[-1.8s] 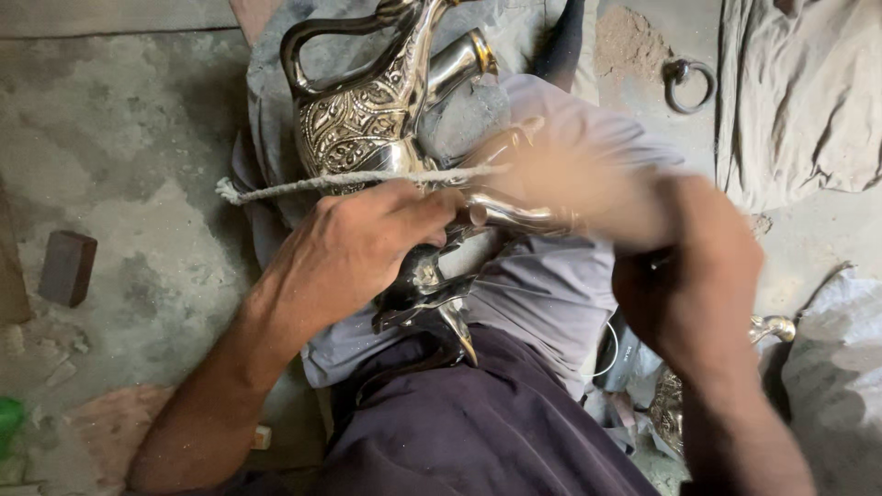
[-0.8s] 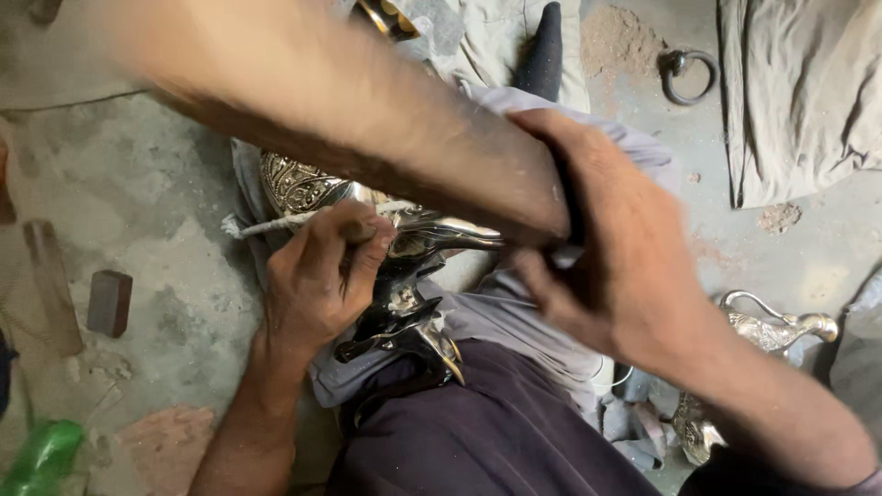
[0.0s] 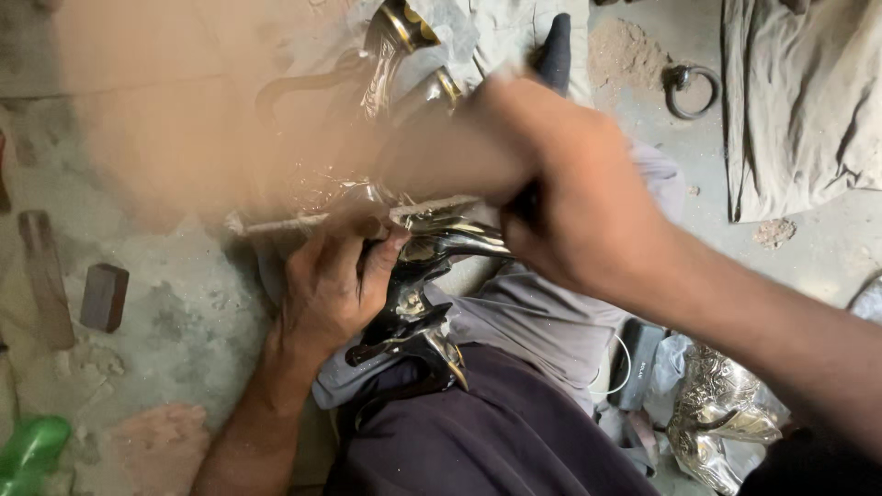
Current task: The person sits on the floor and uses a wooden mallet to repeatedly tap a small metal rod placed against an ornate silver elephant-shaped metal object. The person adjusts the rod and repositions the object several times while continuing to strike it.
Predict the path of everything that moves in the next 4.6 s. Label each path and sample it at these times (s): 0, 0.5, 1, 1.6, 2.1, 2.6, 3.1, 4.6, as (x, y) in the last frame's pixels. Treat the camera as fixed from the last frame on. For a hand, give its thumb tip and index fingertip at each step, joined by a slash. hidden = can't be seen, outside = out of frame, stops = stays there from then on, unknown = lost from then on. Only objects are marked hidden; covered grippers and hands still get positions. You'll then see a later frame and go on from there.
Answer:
wooden mallet stick: (358, 152) (402, 171) (450, 177) (374, 162) (384, 150) (449, 195) (485, 223) (446, 265)
small metal rod: (367, 227) hidden hidden hidden (384, 221) hidden hidden hidden
left hand: (400, 242)/(381, 214) (404, 237)/(387, 207) (409, 243)/(388, 209) (404, 249)/(393, 213) (401, 246)/(394, 214) (409, 253)/(410, 215) (397, 249)/(392, 209) (379, 267)/(379, 242)
right hand: (517, 182)/(485, 122) (536, 181)/(495, 111) (518, 182)/(482, 124) (496, 189)/(465, 130) (513, 213)/(487, 136) (540, 174)/(489, 132) (544, 203)/(540, 178) (547, 263)/(489, 209)

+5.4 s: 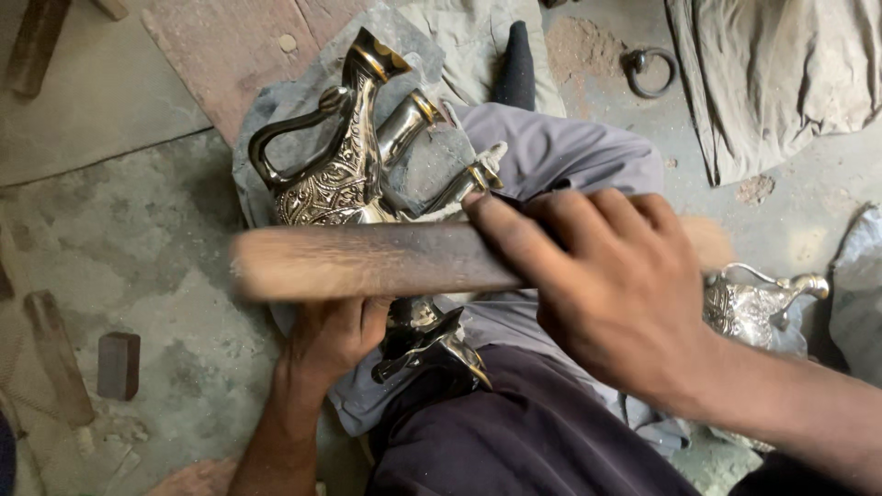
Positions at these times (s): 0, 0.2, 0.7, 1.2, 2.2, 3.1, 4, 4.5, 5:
wooden mallet stick: (469, 256) (480, 263) (538, 198) (497, 210) (497, 184) (460, 257) (479, 280) (458, 191) (420, 254)
small metal rod: hidden hidden (394, 260) (393, 251) (387, 255) hidden (385, 273) (376, 284) (376, 283)
left hand: (385, 284)/(371, 262) (393, 286)/(383, 257) (408, 276)/(401, 242) (401, 273)/(399, 240) (399, 275)/(396, 238) (392, 281)/(397, 258) (380, 286)/(378, 274) (395, 289)/(390, 263) (387, 288)/(385, 266)
right hand: (543, 246)/(490, 205) (565, 257)/(507, 203) (553, 318)/(589, 249) (556, 311)/(573, 255) (529, 291)/(544, 228) (569, 284)/(555, 229) (568, 345)/(572, 289) (512, 320)/(540, 252) (523, 290)/(520, 220)

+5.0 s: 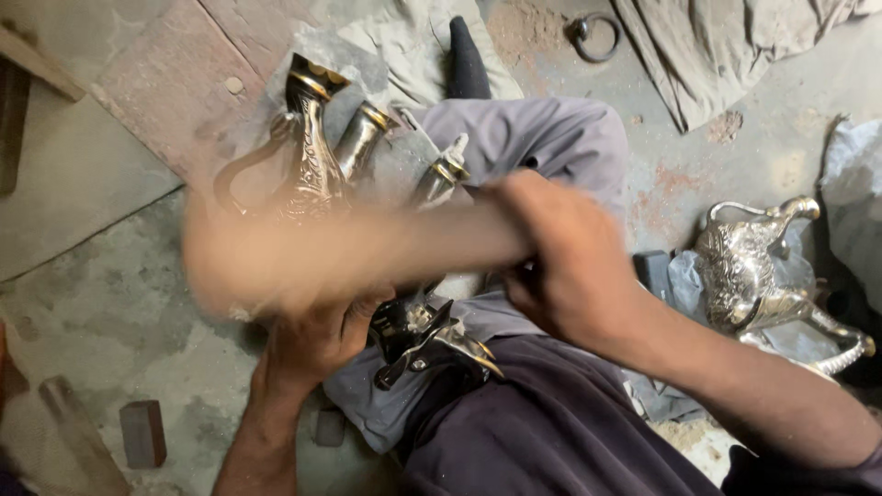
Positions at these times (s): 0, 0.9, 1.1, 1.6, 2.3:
wooden mallet stick: (400, 245) (389, 228) (390, 267) (373, 261) (360, 203)
right hand: (512, 260)/(490, 188) (500, 262)/(477, 200) (516, 264)/(476, 202) (505, 269)/(471, 204) (484, 263)/(486, 210)

